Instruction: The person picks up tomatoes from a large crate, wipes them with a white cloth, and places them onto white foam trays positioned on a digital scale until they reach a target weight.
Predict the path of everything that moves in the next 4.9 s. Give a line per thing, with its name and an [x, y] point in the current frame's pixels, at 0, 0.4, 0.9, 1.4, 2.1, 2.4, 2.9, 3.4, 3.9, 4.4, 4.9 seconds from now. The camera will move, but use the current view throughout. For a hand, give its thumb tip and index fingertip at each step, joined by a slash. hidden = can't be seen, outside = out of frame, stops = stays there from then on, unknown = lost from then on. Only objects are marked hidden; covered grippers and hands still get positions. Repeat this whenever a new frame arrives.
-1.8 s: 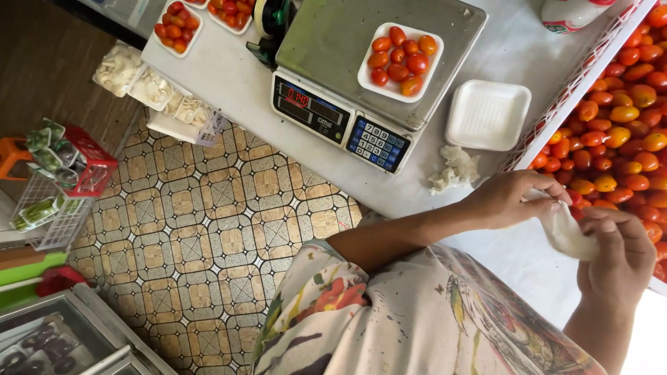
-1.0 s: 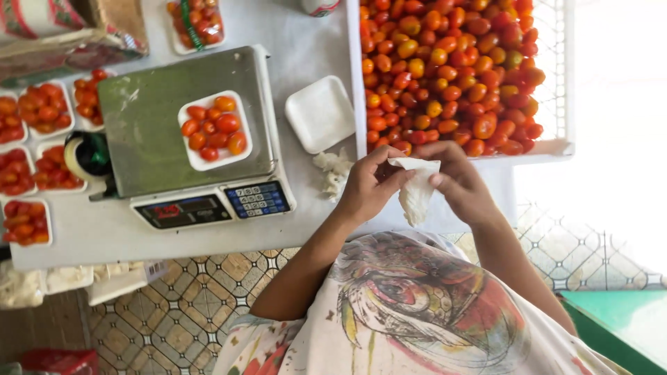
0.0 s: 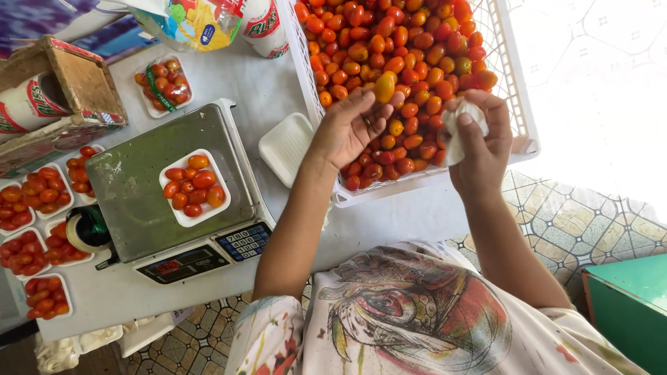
white cloth: [462, 127] [401, 126] [409, 150] [421, 146] [433, 141] [434, 136] [430, 102] [420, 111] [442, 137] [440, 144] [434, 127]
yellow-orange tomato: [385, 86] [393, 101] [404, 118] [413, 133] hidden hidden hidden hidden hidden hidden hidden
red-orange oval tomato: hidden hidden hidden hidden hidden [374, 53] [401, 94] [399, 120] hidden hidden hidden
orange oval tomato: hidden hidden hidden hidden hidden hidden hidden hidden hidden [371, 55] [375, 97]
left hand: [373, 92]/[381, 89] [405, 148]/[400, 130] [416, 169]/[408, 149] [407, 144]/[422, 118] [358, 56]/[364, 38] [366, 49]/[374, 47] [410, 113]/[399, 79] [399, 134]/[403, 106] [374, 96]/[368, 99] [367, 52]/[375, 48] [368, 100]/[374, 87]
right hand: [462, 115]/[470, 96] [397, 122]/[387, 97] [411, 122]/[396, 145] [424, 105]/[413, 132] [447, 104]/[430, 129] [444, 104]/[436, 120] [432, 86]/[436, 60] [429, 77]/[413, 79] [448, 102]/[431, 103] [447, 112]/[434, 116] [452, 92]/[432, 83]

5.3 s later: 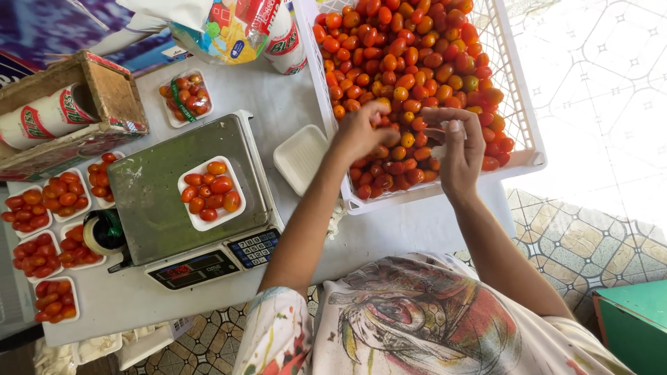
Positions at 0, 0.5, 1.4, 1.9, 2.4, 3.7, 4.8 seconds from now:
white cloth: [440, 148] [444, 161] [420, 138] [420, 140] [428, 143] hidden hidden
left hand: [401, 137]/[387, 113] [360, 72]/[363, 73] [423, 149]/[422, 128] [428, 133]/[424, 118] [449, 165]/[424, 147] [452, 89]/[452, 76] [444, 135]/[434, 115]
right hand: [456, 117]/[438, 110] [456, 133]/[441, 130] [419, 101]/[396, 100] [426, 112]/[416, 104] [422, 109]/[406, 120] [459, 65]/[455, 52] [436, 98]/[422, 93]

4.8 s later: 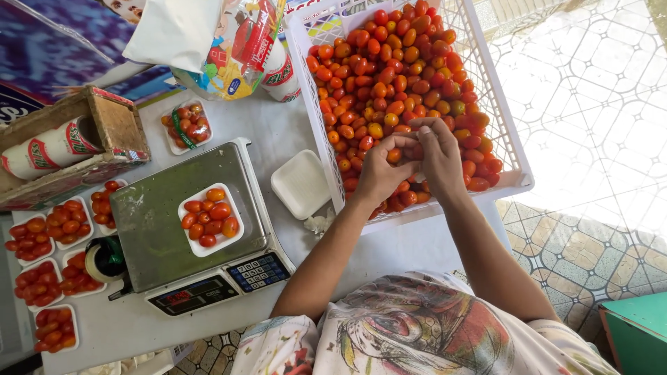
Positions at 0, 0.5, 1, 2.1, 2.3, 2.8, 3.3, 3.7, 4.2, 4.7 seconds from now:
white cloth: hidden hidden hidden hidden [413, 171] [394, 188] [388, 199] [393, 193] [348, 226] [332, 259]
red tomato: hidden hidden hidden hidden hidden hidden hidden [384, 169] [330, 202] [310, 245]
small red tomato: hidden hidden hidden hidden hidden hidden [361, 178] [349, 189] [307, 221] [290, 263]
left hand: [431, 161]/[421, 142] [431, 185]/[424, 173] [357, 62]/[345, 57] [391, 148]/[389, 148] [401, 170]/[402, 150] [400, 173]/[394, 151] [393, 174]/[385, 157] [370, 176]/[370, 164] [324, 217]/[319, 197] [304, 263]/[293, 248]
right hand: [421, 127]/[408, 122] [423, 131]/[411, 123] [413, 276]/[399, 267] [384, 128]/[366, 121] [383, 129]/[373, 128] [392, 138]/[377, 130] [382, 152]/[366, 141] [384, 143]/[370, 146] [326, 187]/[324, 201] [295, 223]/[302, 233]

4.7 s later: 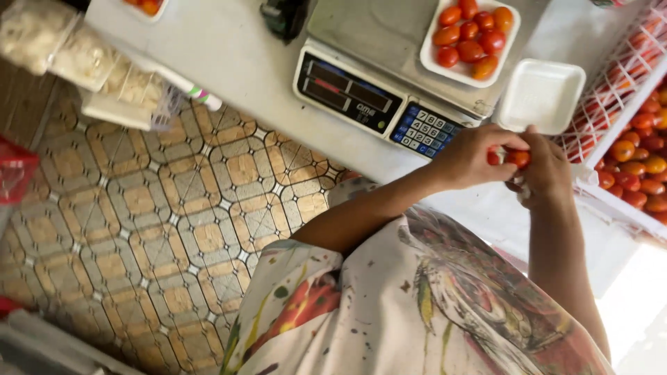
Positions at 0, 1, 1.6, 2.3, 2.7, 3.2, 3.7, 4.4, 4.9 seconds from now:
white cloth: [521, 187] [472, 151] [498, 91] [498, 89] [477, 104] [490, 113] [433, 150] [479, 76] [516, 14]
yellow-orange tomato: hidden hidden hidden hidden [225, 28] [268, 64] [331, 52] [419, 34] hidden
red tomato: [518, 158] [458, 53] [464, 71] [448, 50] stops
small red tomato: [494, 157] [425, 50] [433, 72] [314, 2] [222, 17] [277, 42] [398, 136] [479, 20] [469, 15]
left hand: [513, 170]/[526, 148] [444, 57]/[458, 35] [459, 78]/[467, 57] outside outside [270, 28]/[273, 25] [413, 140]/[412, 131] [419, 51]/[421, 34] [439, 40]/[451, 13]
right hand: [529, 126]/[513, 140] [490, 118]/[485, 106] [487, 73]/[494, 69] [487, 81]/[497, 62] [485, 85]/[490, 68] [484, 101]/[475, 96] [406, 150]/[417, 129] [466, 22]/[473, 4] [496, 12]/outside

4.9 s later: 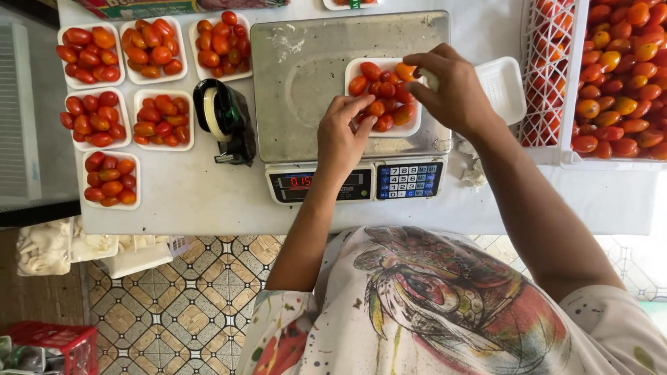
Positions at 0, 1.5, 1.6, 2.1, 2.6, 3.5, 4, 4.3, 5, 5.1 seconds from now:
white cloth: [425, 78] hidden hidden hidden hidden [449, 173] [531, 175] [647, 181] outside outside
left hand: [374, 118]/[371, 96] [381, 81]/[367, 74] [382, 77]/[370, 75] [371, 72]/[370, 78] [367, 78]/[364, 80] [448, 193]/[452, 167] [519, 186]/[526, 178] [619, 116]/[625, 103] outside outside
right hand: [408, 84]/[405, 59] [382, 113]/[381, 92] [380, 110]/[378, 90] [385, 116]/[388, 101] [394, 113]/[388, 108] [446, 181]/[449, 157] [547, 182]/[530, 156] [652, 180]/[642, 152] outside outside

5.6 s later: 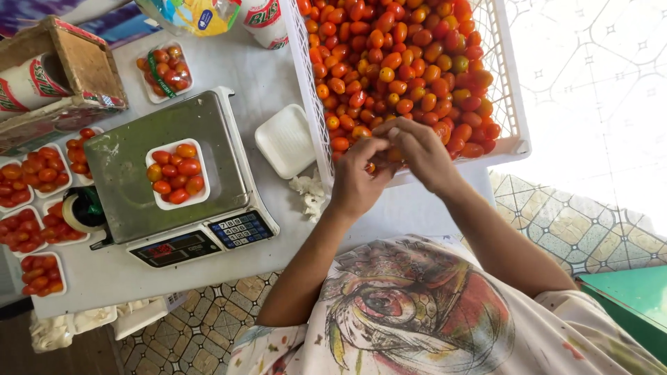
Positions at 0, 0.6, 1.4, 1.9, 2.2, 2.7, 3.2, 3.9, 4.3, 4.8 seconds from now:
white cloth: hidden hidden hidden [422, 138] [473, 87] [492, 92] [424, 90] [416, 108] [413, 117] [407, 148]
round orange tomato: [391, 154] [394, 156] [356, 93] [376, 65] [388, 50] [405, 27] [398, 125] [381, 140] [388, 146] [365, 118]
small orange tomato: hidden hidden hidden hidden hidden hidden hidden hidden [407, 125] [388, 115]
left hand: [399, 163]/[392, 146] [402, 164]/[393, 145] [364, 92]/[362, 78] [397, 36]/[393, 37] [406, 39]/[391, 49] [403, 28]/[398, 38] [420, 127]/[427, 101] [400, 135]/[395, 126] [414, 132]/[409, 114] [398, 112]/[386, 108]
right hand: [387, 130]/[369, 127] [394, 132]/[375, 135] [416, 123]/[401, 155] [426, 134]/[409, 124] [478, 80]/[470, 65] [495, 86]/[490, 71] [423, 78]/[404, 74] [402, 124]/[387, 107] [421, 100]/[396, 98] [405, 112]/[402, 163]

